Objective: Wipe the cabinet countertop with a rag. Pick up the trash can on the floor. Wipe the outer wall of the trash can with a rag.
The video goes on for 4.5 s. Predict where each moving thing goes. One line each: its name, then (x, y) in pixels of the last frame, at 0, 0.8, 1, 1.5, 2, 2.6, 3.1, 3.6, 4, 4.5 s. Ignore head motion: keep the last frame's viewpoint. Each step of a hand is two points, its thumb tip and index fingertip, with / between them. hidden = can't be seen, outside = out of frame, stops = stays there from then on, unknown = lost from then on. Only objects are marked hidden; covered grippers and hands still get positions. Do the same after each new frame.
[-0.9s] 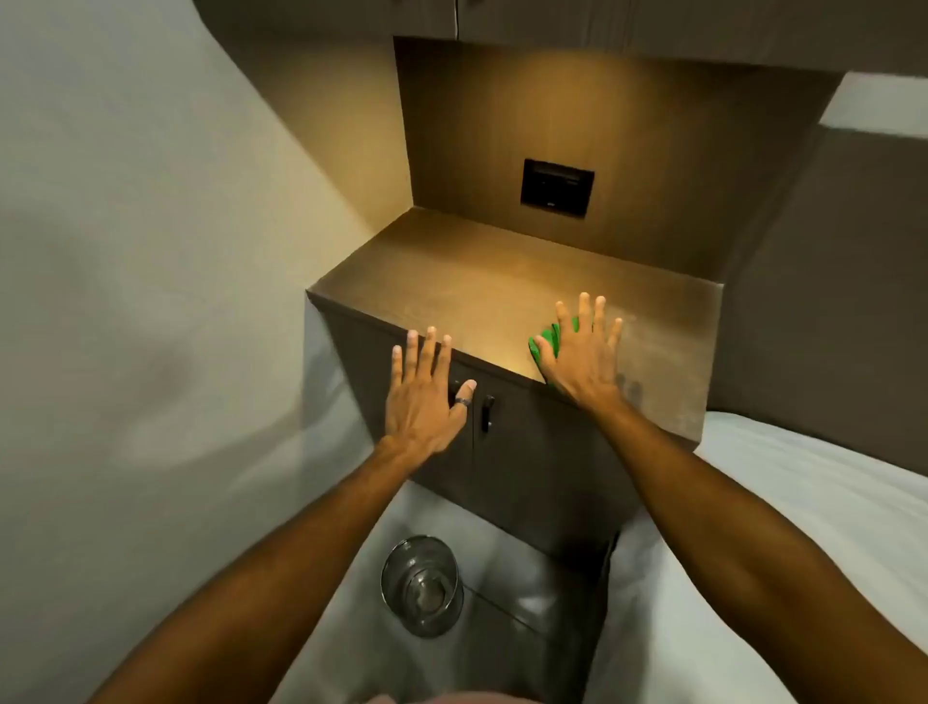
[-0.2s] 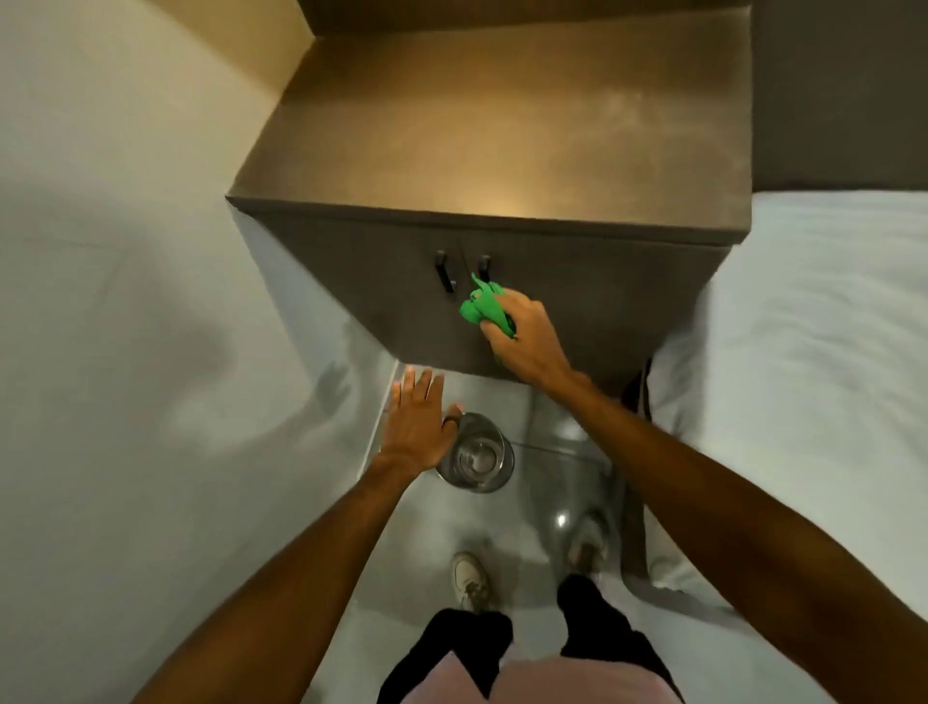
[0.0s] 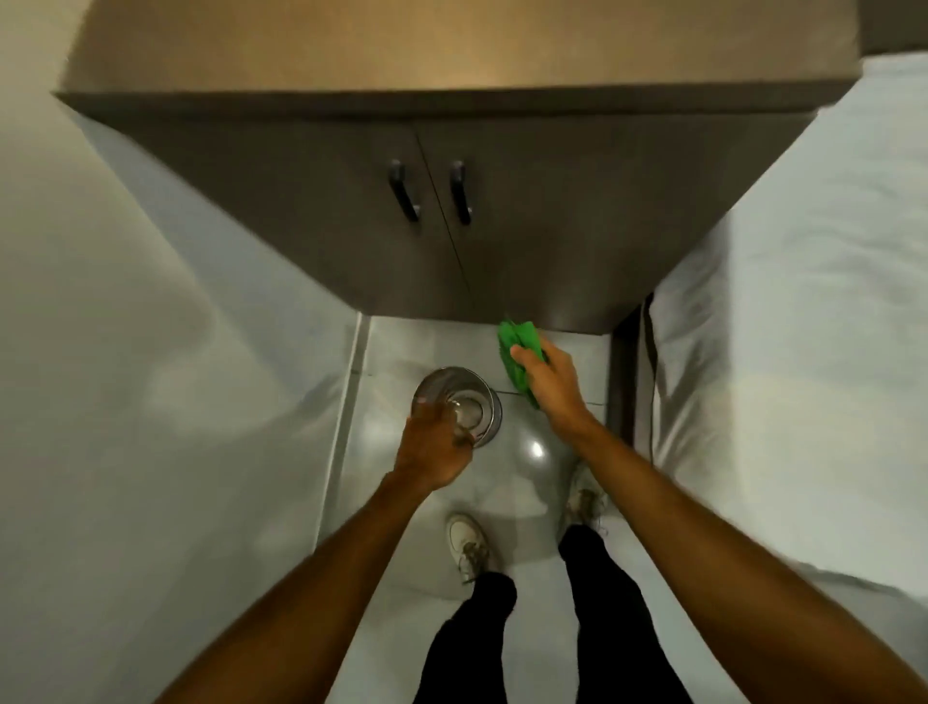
green rag: (519, 353) (549, 426) (531, 424) (432, 409) (407, 421) (400, 422) (486, 397) (493, 402) (415, 455) (493, 416)
perforated metal trash can: (458, 408) (454, 412) (462, 417) (456, 419) (454, 420) (448, 421) (447, 422) (448, 434) (463, 439) (473, 432)
left hand: (472, 439)/(455, 403) (471, 436)/(466, 431) (455, 441)/(449, 433) (439, 443)/(433, 432) (430, 452)/(422, 439) (436, 449)/(424, 432) (445, 454)/(428, 440) (439, 479)/(432, 467) (443, 497)/(442, 482) (471, 476)/(468, 457)
right hand: (516, 355)/(509, 341) (546, 422)/(544, 417) (528, 422)/(527, 415) (429, 433)/(426, 406) (397, 442)/(391, 422) (392, 448)/(390, 432) (476, 401)/(480, 389) (485, 407)/(486, 399) (410, 474)/(405, 458) (484, 422)/(486, 408)

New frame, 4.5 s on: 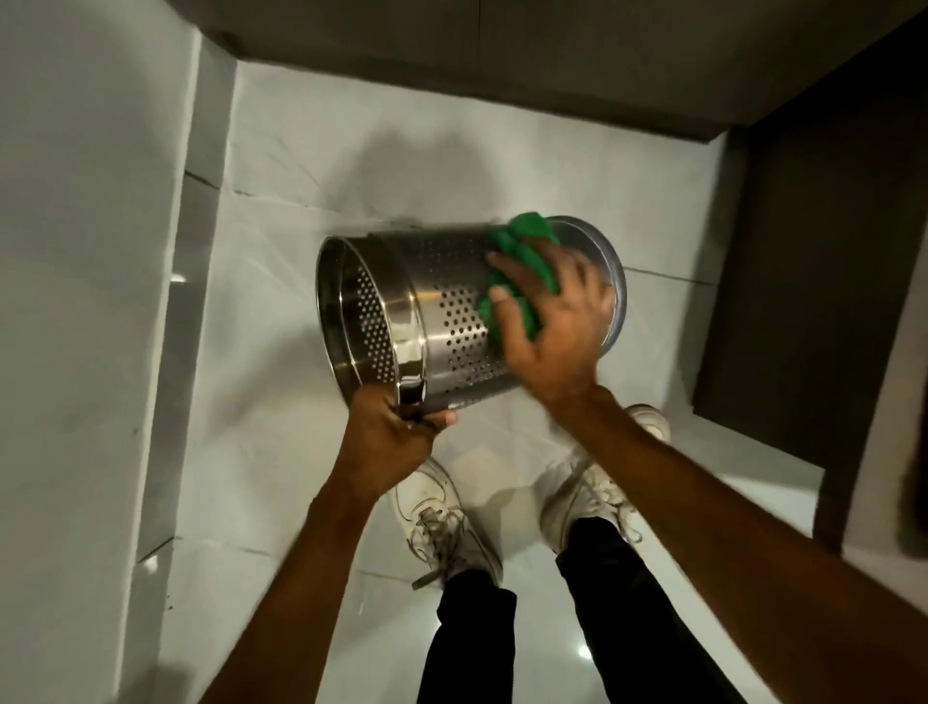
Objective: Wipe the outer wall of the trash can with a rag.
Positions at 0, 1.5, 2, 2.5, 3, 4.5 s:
green rag: (519, 271) (403, 287) (588, 291) (502, 313) (349, 288) (493, 312)
perforated metal trash can: (464, 312) (469, 352) (475, 354) (480, 350) (487, 324) (468, 377)
left hand: (452, 414)/(449, 370) (401, 385)/(396, 346) (411, 441)/(406, 404) (407, 441)/(403, 411) (409, 391)/(422, 349) (398, 432)/(391, 386)
right hand: (497, 286)/(500, 253) (376, 296)/(386, 274) (570, 287)/(580, 275) (489, 320)/(492, 294) (318, 325)/(323, 292) (472, 286)/(485, 284)

